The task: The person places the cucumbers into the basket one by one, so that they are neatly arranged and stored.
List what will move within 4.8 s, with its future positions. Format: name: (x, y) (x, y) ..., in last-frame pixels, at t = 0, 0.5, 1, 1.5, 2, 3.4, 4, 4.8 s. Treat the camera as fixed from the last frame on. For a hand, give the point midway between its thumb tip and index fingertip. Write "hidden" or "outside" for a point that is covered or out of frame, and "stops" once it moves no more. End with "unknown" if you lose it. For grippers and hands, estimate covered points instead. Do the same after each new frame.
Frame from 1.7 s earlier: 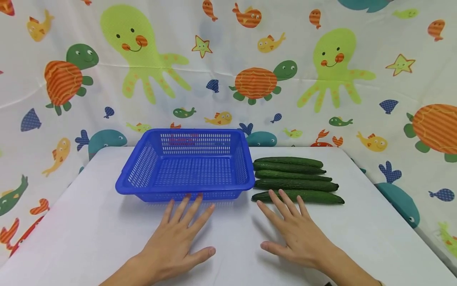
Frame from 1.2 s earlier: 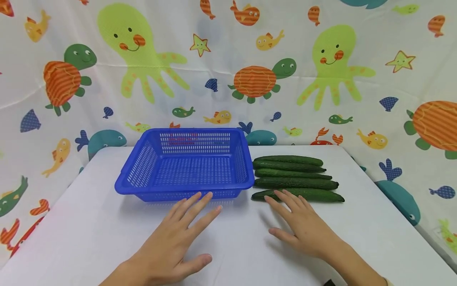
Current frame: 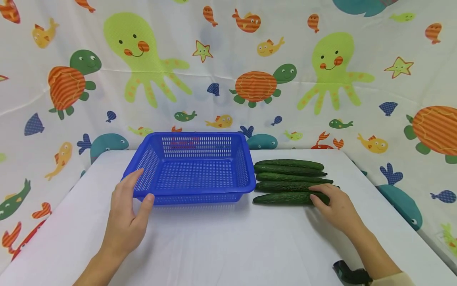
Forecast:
long green cucumber: (298, 199) (298, 198) (297, 200) (297, 201) (298, 201) (302, 184) (300, 168) (269, 153)
left hand: (141, 182) (119, 181) stops
right hand: (307, 194) (309, 197) (307, 202) (307, 202) (307, 204) (319, 191) (314, 176) (283, 158)

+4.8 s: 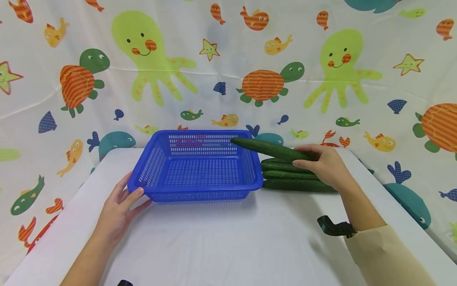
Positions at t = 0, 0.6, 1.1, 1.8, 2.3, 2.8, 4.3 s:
long green cucumber: (277, 152) (250, 145) (222, 144) (190, 152) (190, 163) (191, 174) (198, 187)
right hand: (290, 157) (266, 150) (238, 148) (207, 156) (204, 166) (205, 174) (210, 187)

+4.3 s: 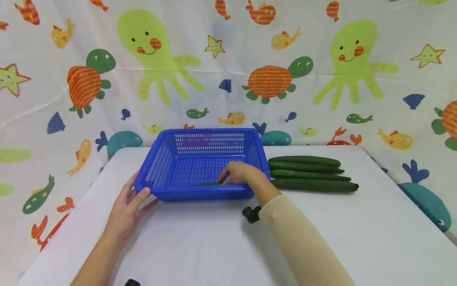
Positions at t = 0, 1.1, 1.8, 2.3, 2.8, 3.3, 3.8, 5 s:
right hand: (216, 186) (216, 187) (215, 177) (217, 169) (228, 164) (243, 162) (263, 159) (319, 163)

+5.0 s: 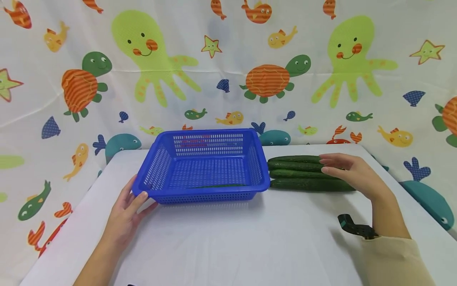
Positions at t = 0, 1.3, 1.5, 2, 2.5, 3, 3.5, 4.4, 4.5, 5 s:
dark green ridged cucumber: (313, 184) (312, 185) (312, 186) (312, 187) (314, 179) (314, 176) (316, 160) (286, 154) (281, 153) (257, 151)
right hand: (319, 163) (321, 189) (320, 189) (321, 190) (326, 185) (328, 178) (329, 167) (297, 158) (292, 157) (270, 154)

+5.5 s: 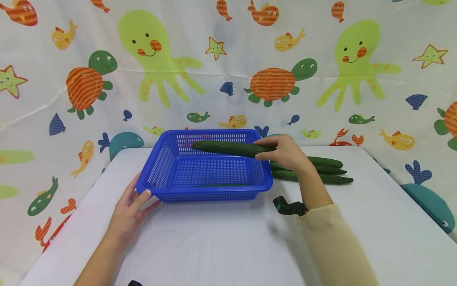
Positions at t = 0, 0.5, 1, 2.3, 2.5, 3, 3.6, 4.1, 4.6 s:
dark green ridged cucumber: (238, 149) (214, 151) (204, 162) (208, 179) stops
right hand: (252, 151) (230, 154) (218, 161) (214, 177) (215, 178) (216, 179) (215, 169) (214, 161) (228, 154)

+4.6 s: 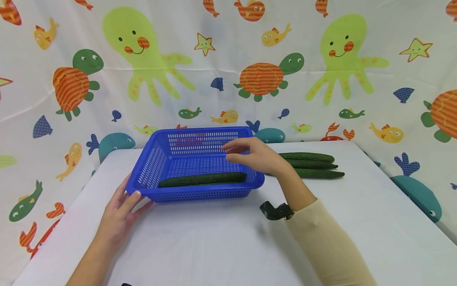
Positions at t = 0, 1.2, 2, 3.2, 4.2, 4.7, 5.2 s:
right hand: (220, 155) (267, 153) (291, 149) (311, 157) (306, 170) (304, 175) (303, 175)

